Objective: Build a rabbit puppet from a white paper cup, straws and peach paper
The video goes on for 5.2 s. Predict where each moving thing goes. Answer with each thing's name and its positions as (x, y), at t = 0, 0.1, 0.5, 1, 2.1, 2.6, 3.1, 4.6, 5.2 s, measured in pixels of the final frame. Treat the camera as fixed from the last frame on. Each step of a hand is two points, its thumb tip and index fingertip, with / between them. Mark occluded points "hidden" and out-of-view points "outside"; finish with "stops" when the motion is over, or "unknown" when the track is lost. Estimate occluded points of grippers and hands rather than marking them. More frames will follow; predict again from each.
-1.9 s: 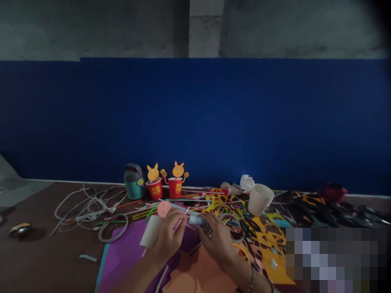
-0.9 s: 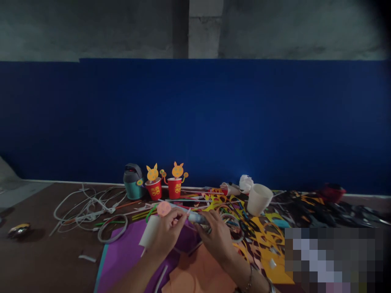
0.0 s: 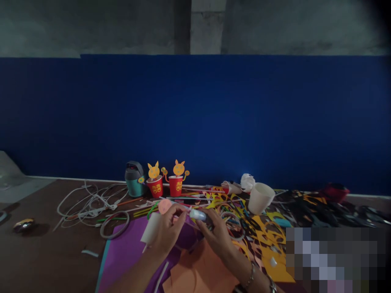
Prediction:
white paper cup puppet with peach head: (152, 229) (152, 229) (152, 229) (152, 229) (152, 229) (152, 229) (152, 229) (175, 236) (179, 234)
blue glue stick: (199, 215) (199, 215) (198, 215) (197, 217) (197, 216) (198, 217) (199, 215) (208, 227) (208, 227)
small peach paper ear: (186, 210) (186, 210) (188, 210) (188, 210) (187, 209) (188, 210) (189, 209) (194, 191) (193, 191)
left hand: (186, 211)/(189, 213) (186, 212)/(190, 213) (186, 213)/(190, 213) (187, 216)/(191, 217) (185, 210)/(188, 214) (187, 213)/(191, 215) (186, 212)/(189, 217) (188, 203)/(183, 208) (188, 203)/(184, 207)
right hand: (199, 220)/(197, 212) (199, 220)/(197, 213) (199, 222)/(196, 213) (200, 224)/(197, 213) (198, 223)/(196, 215) (199, 224)/(197, 214) (202, 222)/(204, 219) (197, 187)/(194, 189) (195, 189)/(193, 191)

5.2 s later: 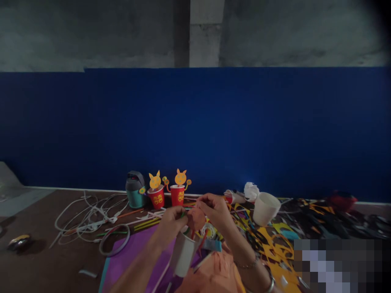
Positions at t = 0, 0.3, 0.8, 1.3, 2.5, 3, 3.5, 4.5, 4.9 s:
white paper cup puppet with peach head: (183, 254) (185, 254) (188, 255) (190, 253) (194, 252) (194, 252) (195, 253) (178, 249) (178, 255)
blue glue stick: (212, 244) (212, 244) (212, 244) (212, 244) (212, 244) (212, 244) (212, 244) (204, 213) (201, 203)
small peach paper ear: (197, 204) (197, 204) (197, 206) (194, 206) (188, 206) (187, 204) (182, 200) (178, 195) (182, 199)
left hand: (192, 217)/(187, 221) (194, 215)/(190, 222) (196, 216)/(192, 221) (196, 214)/(196, 224) (193, 210)/(193, 210) (194, 210)/(195, 211) (185, 204)/(186, 209) (187, 209)/(182, 199) (191, 214)/(186, 202)
right hand: (199, 202)/(196, 203) (197, 205)/(196, 205) (197, 208)/(195, 201) (194, 207)/(194, 198) (193, 213)/(195, 216) (194, 213)/(195, 216) (195, 215)/(196, 219) (211, 237)/(209, 234) (204, 211)/(199, 203)

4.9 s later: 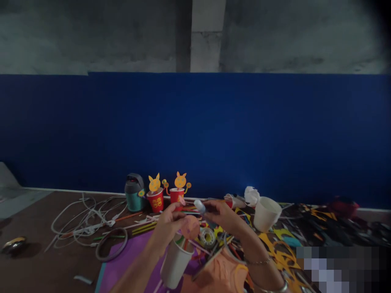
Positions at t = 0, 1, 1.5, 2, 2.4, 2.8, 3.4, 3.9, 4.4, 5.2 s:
white paper cup puppet with peach head: (177, 260) (177, 265) (177, 267) (179, 280) (174, 281) stops
blue glue stick: (201, 207) (202, 211) (206, 209) (205, 214) (196, 229) stops
small peach paper ear: (181, 202) (187, 209) (192, 211) hidden hidden hidden hidden hidden hidden (193, 217)
left hand: (190, 218)/(185, 205) (189, 227)/(194, 211) (192, 224)/(194, 211) (190, 240)/(193, 226) (185, 232)/(186, 228) (184, 230)/(188, 226) (183, 227)/(187, 224) (186, 221)/(184, 230) (186, 221)/(189, 221) (194, 216)/(196, 226)
right hand: (204, 215)/(198, 206) (203, 216)/(196, 208) (207, 216)/(200, 208) (204, 217)/(201, 214) (209, 219)/(204, 222) (207, 226)/(204, 226) (207, 224)/(205, 226) (207, 227)/(203, 228) (199, 212)/(201, 218) (196, 215)/(194, 219)

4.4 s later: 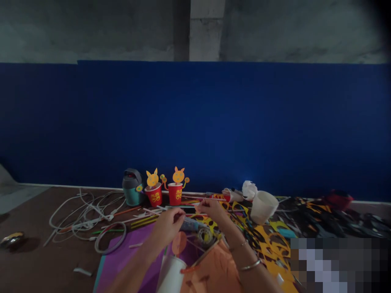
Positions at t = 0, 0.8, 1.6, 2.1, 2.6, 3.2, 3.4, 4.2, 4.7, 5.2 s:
thin white tape roll: hidden hidden hidden (209, 205) (198, 204) (200, 201) (201, 201) (199, 205) stops
left hand: (184, 215)/(187, 216) (192, 210)/(193, 220) (192, 218)/(189, 217) (190, 214)/(189, 216) (189, 219)/(192, 221) (193, 225)/(197, 228) (193, 226)/(197, 229) (192, 218)/(192, 223) (189, 222)/(192, 225) (188, 225)/(194, 232)

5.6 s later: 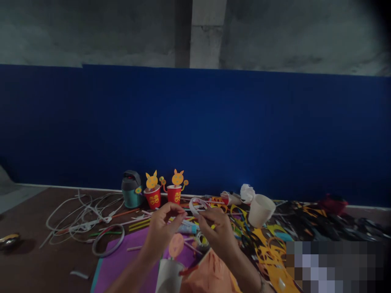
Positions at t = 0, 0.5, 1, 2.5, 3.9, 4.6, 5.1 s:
thin white tape roll: (199, 208) (197, 211) (197, 214) hidden (241, 240) stops
left hand: (185, 214)/(183, 215) (189, 212)/(190, 215) (190, 216)/(192, 220) (188, 213)/(191, 217) (191, 215)/(191, 221) (189, 219)/(190, 225) (190, 214)/(190, 221)
right hand: (199, 215)/(198, 227) (194, 218)/(202, 235) (197, 217)/(205, 233) (213, 222)/(214, 225) (196, 215)/(192, 212) (194, 217)/(193, 224) (197, 218)/(194, 219)

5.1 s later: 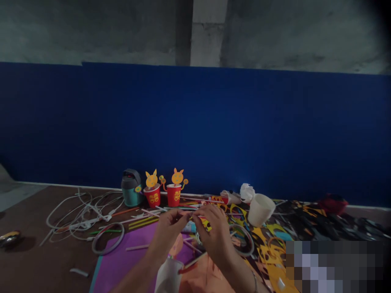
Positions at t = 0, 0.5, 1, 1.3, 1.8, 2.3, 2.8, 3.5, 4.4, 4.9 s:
left hand: (190, 213)/(190, 220) (190, 215)/(190, 221) (190, 216)/(190, 222) (191, 215)/(190, 223) (191, 215)/(191, 222) (192, 218)/(192, 222) stops

